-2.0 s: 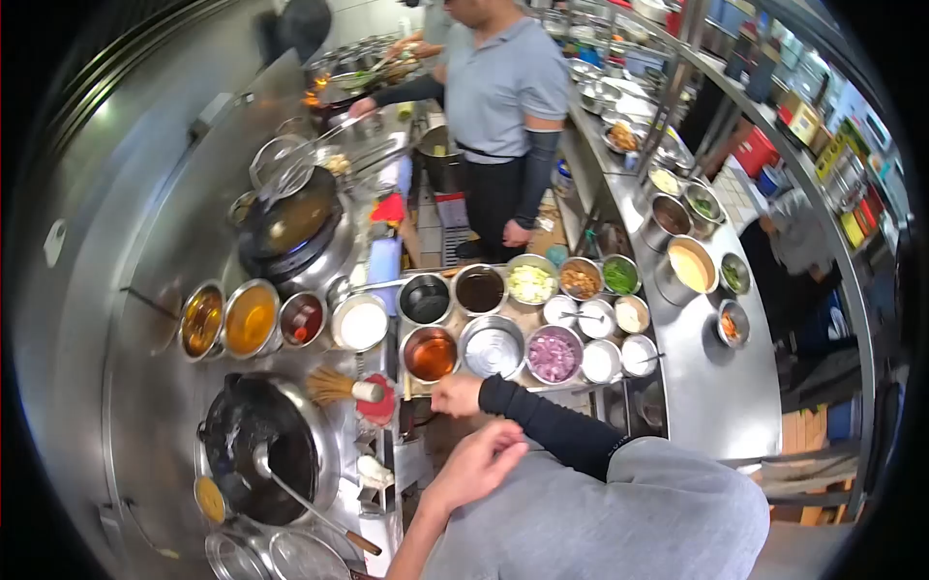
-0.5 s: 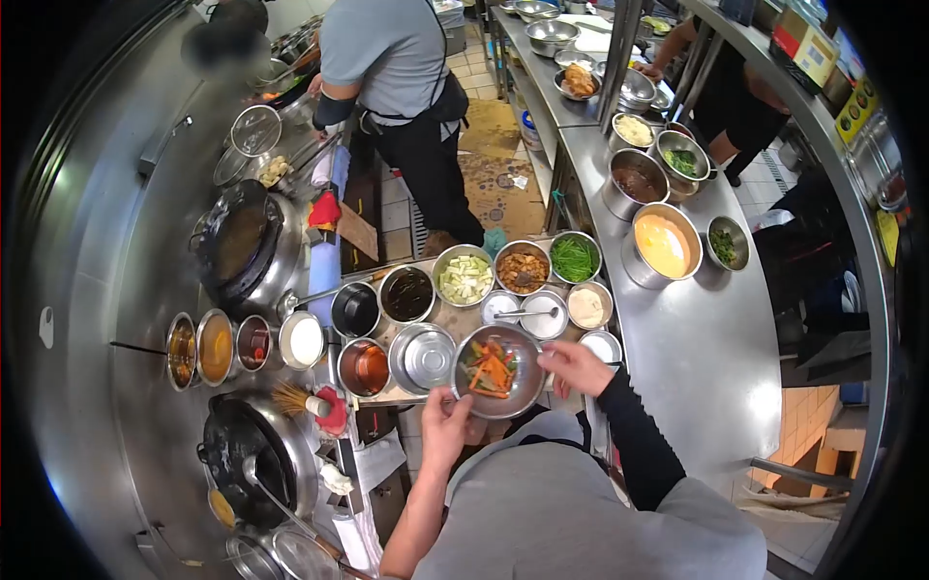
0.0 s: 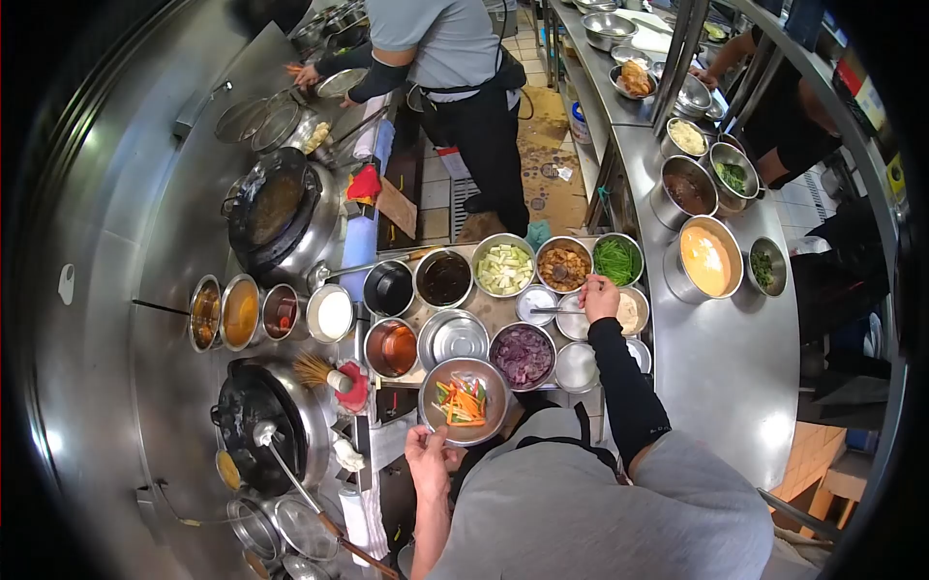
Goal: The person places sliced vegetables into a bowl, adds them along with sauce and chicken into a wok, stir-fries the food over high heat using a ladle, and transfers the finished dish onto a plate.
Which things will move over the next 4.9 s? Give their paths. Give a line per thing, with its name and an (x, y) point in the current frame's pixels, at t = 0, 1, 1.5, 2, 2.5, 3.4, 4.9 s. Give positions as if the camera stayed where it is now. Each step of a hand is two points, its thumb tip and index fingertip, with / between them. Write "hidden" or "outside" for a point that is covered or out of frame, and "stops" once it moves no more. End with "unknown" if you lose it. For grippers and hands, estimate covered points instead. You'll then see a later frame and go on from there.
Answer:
small steel vegetable bowl: (464, 400) (499, 307) (427, 384) (414, 415) (423, 408) (432, 387) (245, 514)
small metal spoon: (560, 310) (567, 284) hidden hidden hidden hidden hidden
handful of chopped scallion pieces: hidden hidden hidden hidden (503, 263) (493, 279) hidden
left hand: (441, 429)/(434, 432) (474, 328)/(467, 329) (412, 416)/(407, 420) (413, 448)/(408, 453) (420, 438)/(415, 441) (423, 416)/(418, 420) (264, 532)/(269, 533)
right hand: (589, 278)/(586, 276) (602, 300)/(593, 295) (520, 276)/(521, 263) (497, 269)/(491, 259) (503, 277)/(506, 266) (497, 268)/(480, 264) (337, 508)/(347, 506)

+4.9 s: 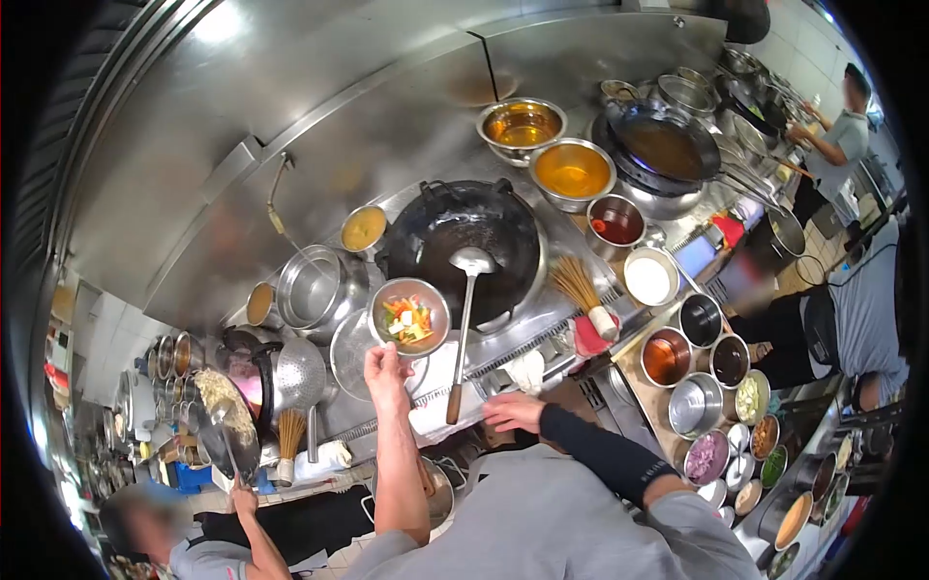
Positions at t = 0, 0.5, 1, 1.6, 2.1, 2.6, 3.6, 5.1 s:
small steel vegetable bowl: (409, 316) (411, 275) (414, 237) (573, 353) (677, 572) outside hidden hidden
long steel ladle with wooden grip: (464, 333) (498, 294) (484, 285) (532, 333) (577, 378) (577, 378) (551, 303) (637, 258)
left hand: (390, 346)/(391, 351) (408, 286)/(405, 290) (427, 255)/(423, 248) (530, 361)/(527, 366) (693, 563)/(687, 561) (653, 523)/(650, 514) (456, 392)/(450, 382) (488, 397)/(485, 394)
right hand: (488, 406)/(483, 407) (518, 362)/(525, 358) (502, 340)/(508, 337) (581, 450)/(578, 437) (617, 545)/(614, 537) (632, 528)/(632, 531) (557, 392)/(556, 394) (641, 276)/(639, 284)

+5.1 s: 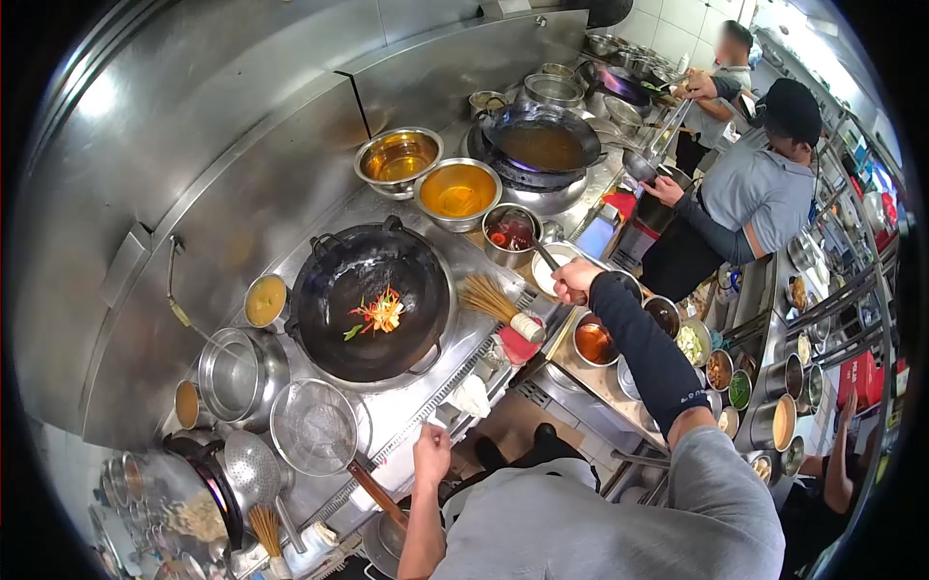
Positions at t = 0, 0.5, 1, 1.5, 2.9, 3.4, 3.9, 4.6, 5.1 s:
long steel ladle with wooden grip: (546, 258) (567, 254) (576, 249) (550, 266) (425, 311) (365, 274) (283, 306) (258, 373) (239, 302)
left hand: (444, 434)/(439, 432) (454, 468)/(449, 466) (467, 518)/(463, 518) (449, 502)/(451, 502) (443, 521)/(440, 520) (487, 545)/(490, 547) (488, 556)/(490, 556) (448, 562)/(448, 560) (455, 552)/(457, 552)
right hand: (554, 274)/(555, 282) (593, 274)/(583, 279) (600, 276)/(591, 280) (577, 301)/(563, 304) (479, 358)/(474, 336) (404, 312)/(394, 303) (279, 315)/(279, 315) (274, 391)/(280, 382) (239, 305)/(233, 323)

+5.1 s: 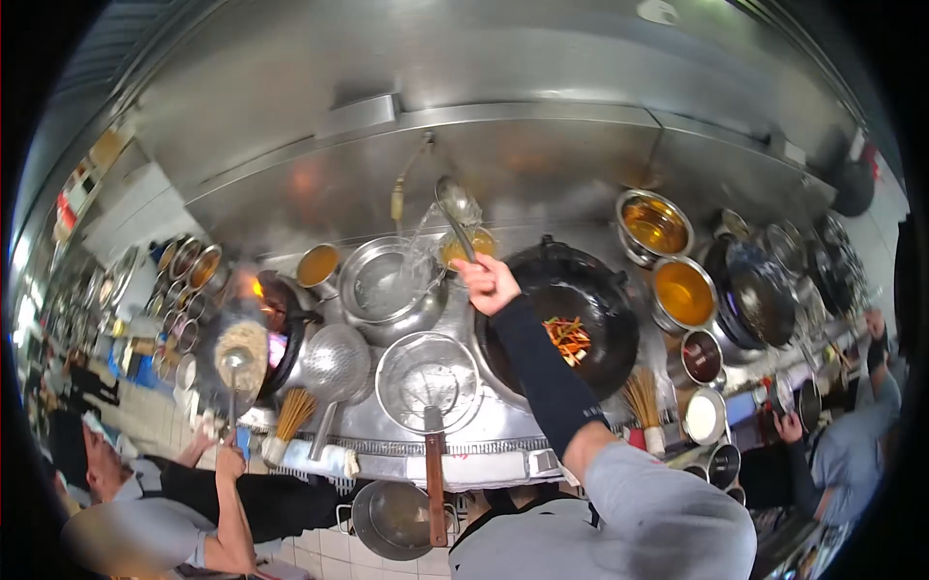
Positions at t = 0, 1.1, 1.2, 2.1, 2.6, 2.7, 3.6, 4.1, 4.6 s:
long steel ladle with wooden grip: (466, 242) (468, 457) stops
left hand: (429, 555)/(429, 555) (539, 560)/(531, 556) (633, 562)/(627, 548) (649, 579)/(654, 572) outside outside outside outside outside
right hand: (479, 251)/(459, 260) (564, 517)/(562, 521) (575, 521)/(572, 526) (561, 520)/(557, 520) (587, 506)/(583, 508) (584, 518)/(582, 520) (574, 543)/(574, 547) (588, 528)/(587, 534) (584, 521)/(587, 526)

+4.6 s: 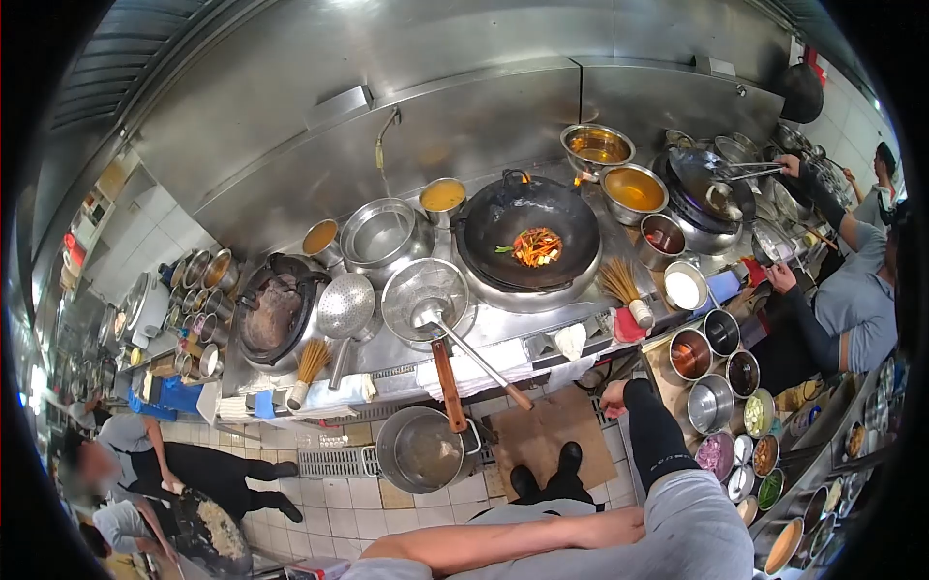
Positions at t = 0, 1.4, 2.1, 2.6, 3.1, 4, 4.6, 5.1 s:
long steel ladle with wooden grip: (472, 355) (561, 326) (709, 322) (712, 328) (716, 324) (716, 321) (724, 314) (690, 287)
left hand: (645, 532)/(646, 528) (524, 438)/(530, 439) (675, 304)/(675, 309) (673, 308)/(674, 306) (672, 308)/(675, 308) (675, 305)/(675, 307) (610, 320)/(601, 320) (594, 341)/(565, 323)
right hand: (598, 408)/(604, 413) (602, 399)/(602, 393) (710, 374)/(715, 369) (719, 383)/(722, 377) (723, 375)/(726, 370) (723, 371)/(718, 372) (734, 359)/(725, 359) (705, 338)/(697, 337)

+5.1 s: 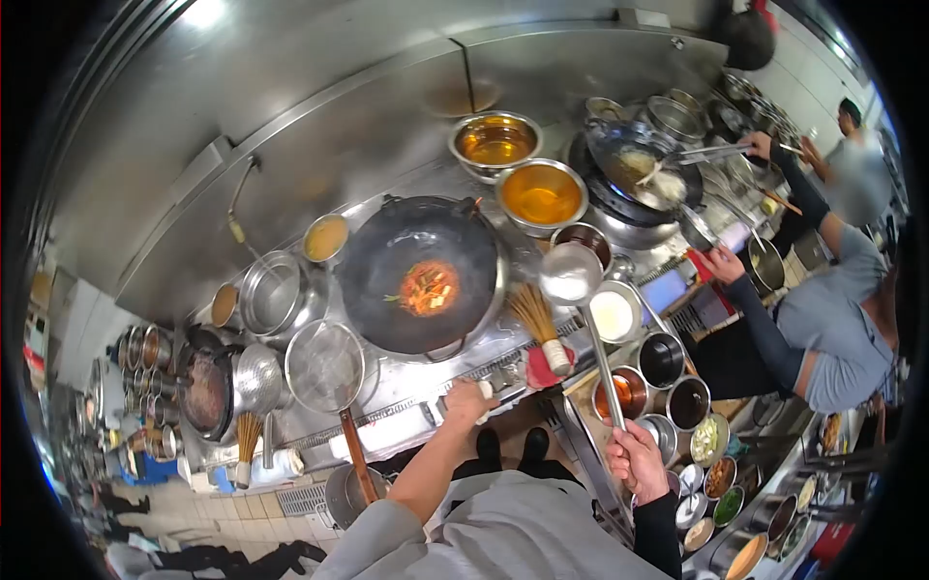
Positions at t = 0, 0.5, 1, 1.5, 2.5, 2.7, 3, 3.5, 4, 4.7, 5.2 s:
long steel ladle with wooden grip: (601, 362) (454, 320) (452, 334) (471, 332) (471, 351) (471, 356) (407, 332) (365, 328) (369, 308) (504, 337) (504, 337)
crumpled white cloth: (479, 396) (447, 437) (405, 431) (427, 418) (472, 379) (464, 402) (405, 382) (358, 385) (360, 372) (480, 445) (587, 507)
steel chicken bowl: hidden hidden hidden hidden outside outside (696, 567) (499, 320) (445, 254) (714, 554) outside
left hand: (497, 404)/(465, 383) (448, 438)/(457, 433) (412, 428)/(417, 423) (421, 405)/(442, 399) (481, 360)/(485, 368) (478, 387)/(475, 395) (419, 383)/(419, 380) (357, 382)/(365, 382) (366, 368)/(370, 371) (496, 452)/(499, 441) (599, 519)/(600, 511)
right hand: (617, 431)/(607, 426) (468, 367)/(469, 367) (465, 380)/(465, 380) (480, 372)/(484, 358) outside outside outside (523, 353)/(527, 356) (465, 292)/(464, 290) (689, 577)/(685, 578) outside

